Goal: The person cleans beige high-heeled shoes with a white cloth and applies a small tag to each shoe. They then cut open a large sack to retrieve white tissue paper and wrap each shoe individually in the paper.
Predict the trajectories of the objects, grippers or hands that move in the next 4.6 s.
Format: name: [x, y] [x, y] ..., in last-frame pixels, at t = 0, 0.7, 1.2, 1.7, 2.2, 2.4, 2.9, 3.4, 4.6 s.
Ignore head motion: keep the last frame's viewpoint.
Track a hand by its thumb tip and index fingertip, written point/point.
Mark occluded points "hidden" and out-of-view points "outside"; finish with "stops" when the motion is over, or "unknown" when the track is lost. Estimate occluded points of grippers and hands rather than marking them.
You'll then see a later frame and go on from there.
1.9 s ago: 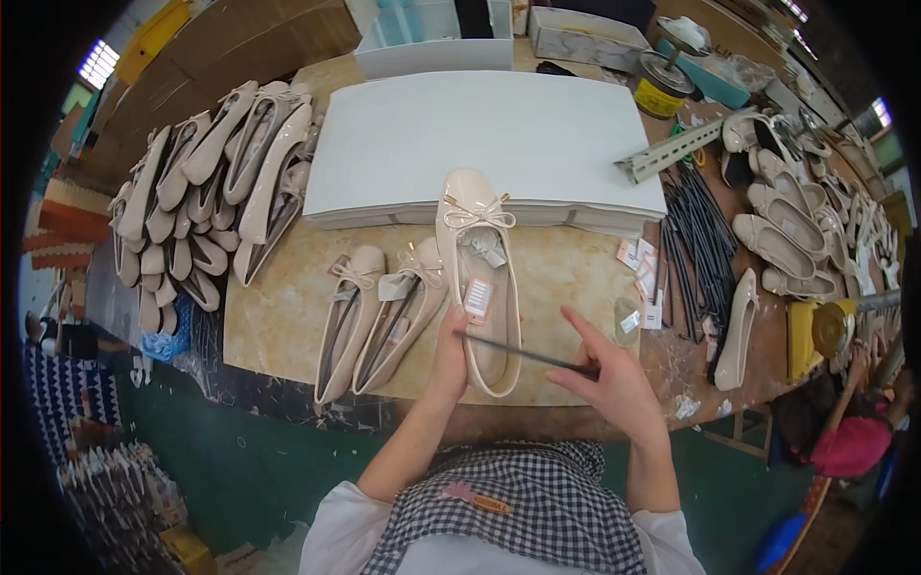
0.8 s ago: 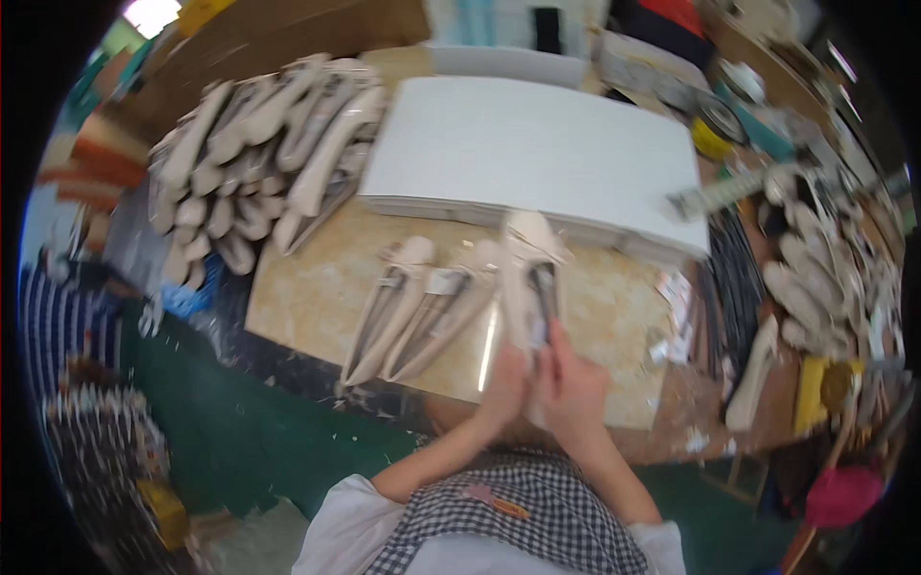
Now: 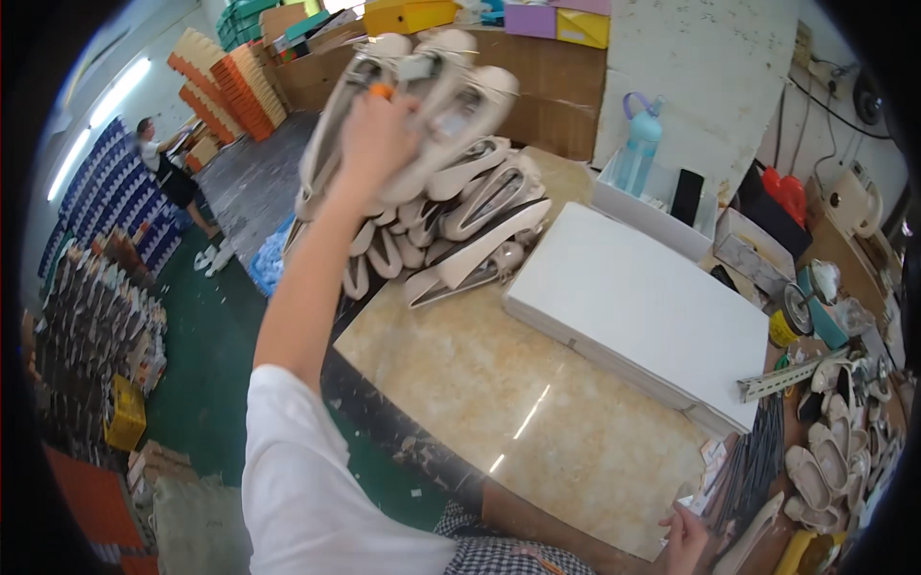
beige shoe with bow: [343, 115] hidden hidden hidden [392, 124] stops
beige shoe with bow: [424, 86] hidden hidden hidden [418, 148] stops
beige shoe with bow: [458, 129] [459, 161] stops
beige shoe with bow: [748, 535] [743, 542] [687, 474] [558, 437] stops
beige shoe with bow: hidden [806, 488] [806, 483] [668, 482] [627, 448] stops
beige shoe with bow: hidden [829, 471] [830, 466] [739, 486] [696, 464] [696, 464] [696, 464] [660, 466] [650, 465]
white tissue paper sheet: hidden hidden hidden [676, 328] [661, 316] [671, 501] [710, 481] [645, 462] [660, 449]
white tissue paper sheet: hidden hidden hidden hidden hidden hidden hidden [657, 318] [610, 470]
left hand: [409, 127]/[414, 105] [633, 364]/[663, 342] [654, 490]/[658, 467] [535, 390]/[521, 335] [673, 338]/[672, 322] outside [659, 477]/[654, 462] [614, 558]/[622, 511] [629, 442]/[632, 409]
right hand: [678, 513]/[678, 499] [732, 561]/[737, 557] [819, 492]/[833, 477] [666, 529]/[690, 503] [655, 524]/[692, 497] [686, 505]/[669, 484] [679, 488]/[689, 469] [643, 470]/[663, 443] [604, 482]/[629, 438]

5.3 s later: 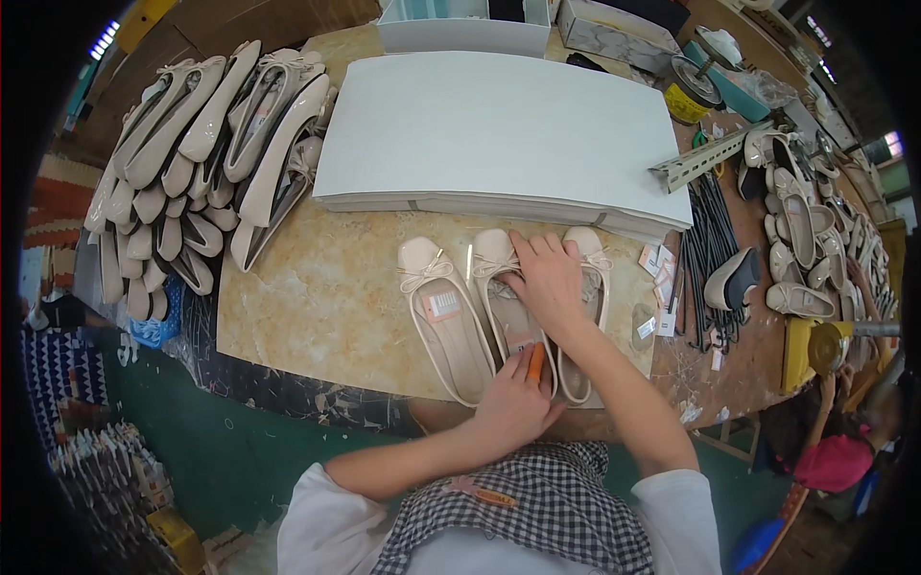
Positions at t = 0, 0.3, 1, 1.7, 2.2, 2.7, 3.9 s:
beige shoe with bow: [446, 319] [446, 319] [446, 319] [439, 316] [445, 304] [447, 285] [477, 272]
beige shoe with bow: [731, 279] [731, 279] [731, 279] [731, 279] [731, 279] [776, 314] [770, 331]
white tissue paper sheet: [497, 132] [485, 131] [494, 330] [435, 304] [449, 282] [453, 250] [480, 241]
left hand: [559, 406]/[542, 374] [504, 128]/[494, 85] [474, 304]/[471, 272] [522, 412]/[474, 358] [413, 346]/[437, 325] [404, 310]/[470, 315] [439, 317]/[457, 276]
right hand: [506, 276]/[515, 235] [557, 318]/[562, 277] [509, 362]/[517, 292] [446, 309]/[434, 267] [550, 285]/[578, 213] [767, 346]/[784, 337] [533, 337]/[523, 305]

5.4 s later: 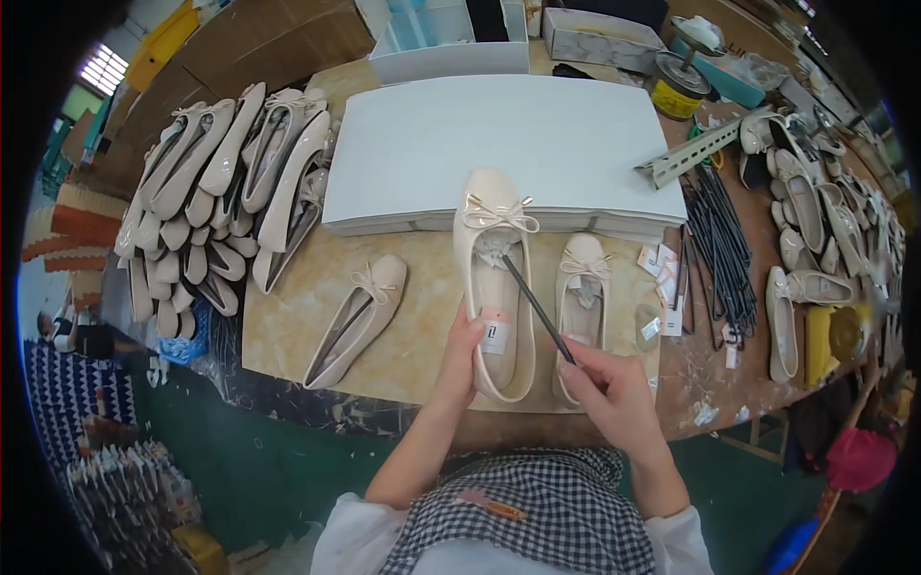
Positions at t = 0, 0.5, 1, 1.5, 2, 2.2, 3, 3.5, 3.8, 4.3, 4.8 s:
beige shoe with bow: [357, 319] [357, 319] [357, 319] [357, 319] [357, 319] [357, 319] [189, 146] [210, 129] [211, 145] stops
beige shoe with bow: [495, 285] [493, 294] [426, 287] [411, 308] [411, 308] [411, 308] [252, 95] [270, 94] [257, 114] stops
beige shoe with bow: [583, 313] [583, 313] [583, 313] [540, 311] [520, 300] [527, 308] [293, 105] [310, 107] [295, 124] stops
beige shoe with bow: [781, 323] [781, 323] [781, 323] [781, 323] [781, 323] [781, 323] [781, 323] [773, 329] [698, 303] [444, 336] [463, 334]
beige shoe with bow: hidden hidden hidden hidden hidden hidden hidden [807, 258] [807, 258] [807, 258] [776, 274]
beige shoe with bow: hidden hidden hidden hidden hidden hidden hidden [828, 290] [828, 290] [828, 290] [808, 264]
black plastic rod: [538, 309] [521, 290] [416, 307] [399, 322] [399, 322] [399, 322] hidden hidden hidden hidden hidden
black plastic rod: hidden hidden hidden [622, 299] [550, 289] [536, 323] hidden hidden hidden hidden hidden
white tissue paper sheet: [583, 289] [583, 289] [583, 289] [548, 271] [521, 262] hidden hidden hidden hidden hidden hidden
left hand: [468, 315]/[501, 305] [483, 341]/[489, 303] [468, 335]/[448, 295] [517, 332]/[540, 318] [524, 347]/[515, 302] [535, 358]/[514, 319] [257, 131]/[253, 124] [295, 126]/[298, 99] [639, 335]/[623, 290] [439, 350]/[441, 352] [443, 351]/[430, 330]
right hand: [566, 366]/[561, 333] [545, 338]/[541, 304] [699, 304]/[703, 300] [633, 342]/[636, 310] [563, 329]/[563, 303] [541, 351]/[542, 326] [634, 368]/[630, 351] [784, 357]/[789, 346] [759, 312]/[756, 290] [804, 271]/[804, 271] [776, 262]/[776, 262]

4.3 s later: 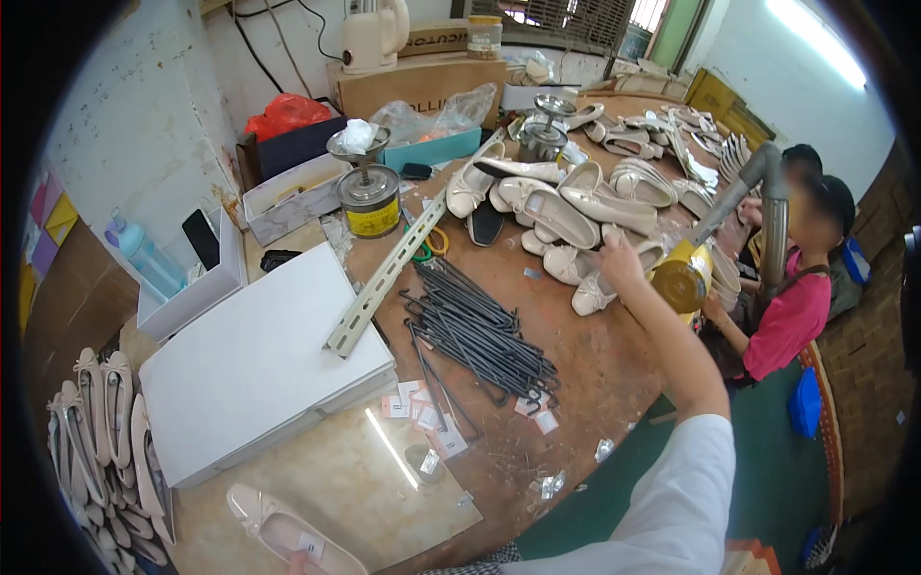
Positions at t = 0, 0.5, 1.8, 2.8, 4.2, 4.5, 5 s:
beige shoe with bow: [573, 264] [559, 303] [293, 513] [293, 513] [312, 499] [315, 506] [301, 511]
beige shoe with bow: [612, 280] [589, 266] [352, 492] [378, 476] [356, 489] stops
white tissue paper sheet: hidden [259, 363] [421, 570] [384, 444] [358, 463] stops
white tissue paper sheet: hidden hidden hidden [251, 373] [319, 477] stops
white tissue paper sheet: hidden hidden hidden hidden hidden [235, 377] [223, 394]
left hand: [300, 545]/[312, 542] [304, 545]/[291, 530] [363, 559]/[352, 545] [438, 538]/[414, 523] [422, 549]/[380, 520] [420, 551]/[377, 516] [271, 420]/[261, 403]
right hand: [602, 262]/[603, 261] [569, 278]/[570, 275] [385, 558]/[359, 517] [380, 456]/[371, 418] [340, 493]/[319, 474] [325, 471]/[306, 440] [391, 493]/[378, 458]

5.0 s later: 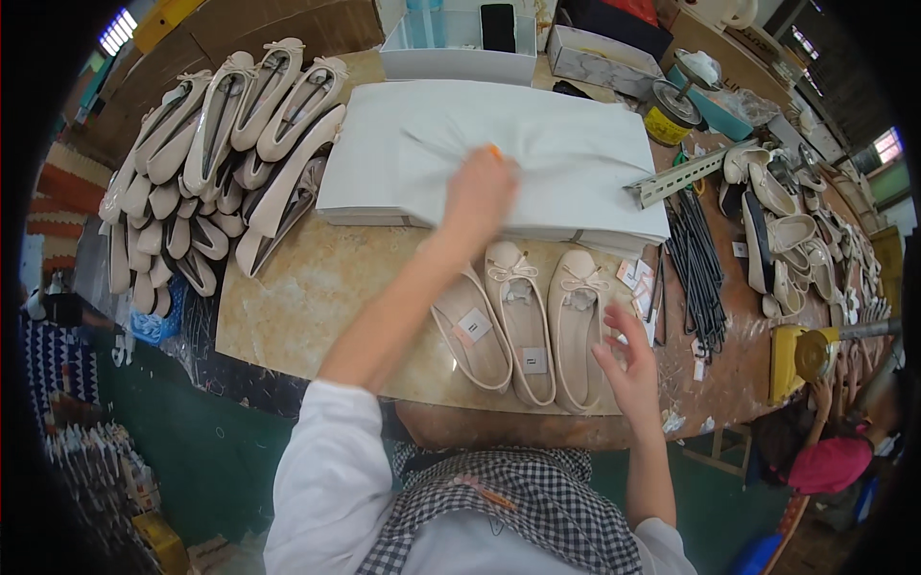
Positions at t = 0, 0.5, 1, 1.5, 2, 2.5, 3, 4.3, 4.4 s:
beige shoe with bow: [472, 328] [472, 328] [451, 300] [469, 307] [496, 301] [480, 269] [479, 292] [352, 304] [352, 304]
beige shoe with bow: [521, 322] [521, 322] [521, 322] [521, 322] [521, 322] [521, 322] [521, 322] [486, 296] [480, 293]
black plastic rod: hidden hidden hidden hidden [665, 288] [515, 285] [486, 285] [341, 319] [341, 319]
black plastic rod: hidden hidden hidden hidden hidden hidden hidden [513, 288] [494, 290]
white tissue paper sheet: [517, 292] [517, 292] [517, 292] [517, 292] [517, 292] [517, 292] [517, 292] [487, 258] [487, 258]
white tissue paper sheet: [486, 155] [498, 340] [453, 290] [469, 282] [507, 267] [485, 235] [482, 249] hidden hidden
left hand: [526, 210]/[521, 189] [486, 311]/[483, 279] [535, 400]/[503, 359] [471, 369]/[453, 319] [457, 319]/[509, 322] [436, 294]/[464, 270] [437, 325]/[476, 308] [474, 337]/[472, 294] [464, 338]/[481, 301]
right hand: [602, 344]/[610, 307] [506, 362]/[513, 298] [453, 312]/[444, 285] [477, 276]/[496, 227] [667, 317]/[675, 315] [549, 345]/[544, 315] [497, 338]/[499, 307] [533, 332]/[534, 301] [518, 334]/[522, 305]

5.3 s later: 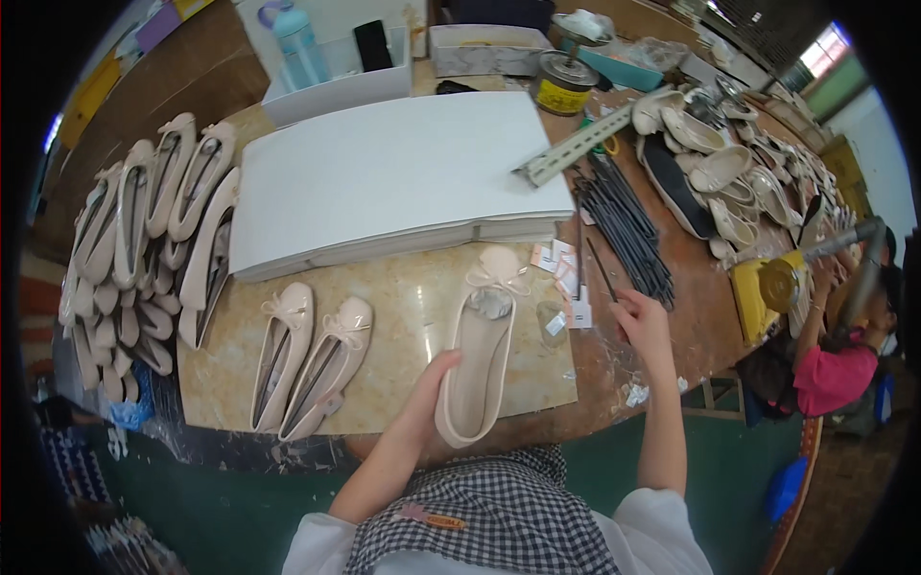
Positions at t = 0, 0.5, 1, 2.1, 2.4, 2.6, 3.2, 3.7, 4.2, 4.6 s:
beige shoe with bow: [479, 345] [403, 312] [416, 338] [96, 204] hidden hidden hidden hidden hidden hidden
beige shoe with bow: hidden hidden hidden hidden [730, 222] [730, 222] [582, 271] [380, 328] [361, 324] [361, 324]
beige shoe with bow: hidden hidden hidden hidden [726, 197] [726, 197] [626, 281] [436, 335] stops
beige shoe with bow and black sole: [675, 187] [675, 187] [675, 187] [675, 187] [675, 187] [675, 187] [675, 187] [671, 218] [494, 327] [489, 334]
black plastic rod: [603, 273] [437, 320] [439, 330] hidden hidden hidden hidden hidden hidden hidden
white tissue paper sheet: [489, 303] [408, 276] hidden hidden hidden hidden hidden hidden hidden hidden
left hand: [451, 346]/[473, 345] [401, 339]/[403, 312] [422, 363]/[419, 338] [78, 220]/[79, 219] unknown
right hand: [614, 309]/[614, 299] [470, 375]/[458, 347] [451, 376]/[446, 349] [599, 375]/[598, 362] [683, 278]/[685, 261] [724, 236]/[728, 209] [618, 298]/[615, 284] [691, 248]/[694, 237] [493, 385]/[492, 366] [610, 329]/[610, 320]

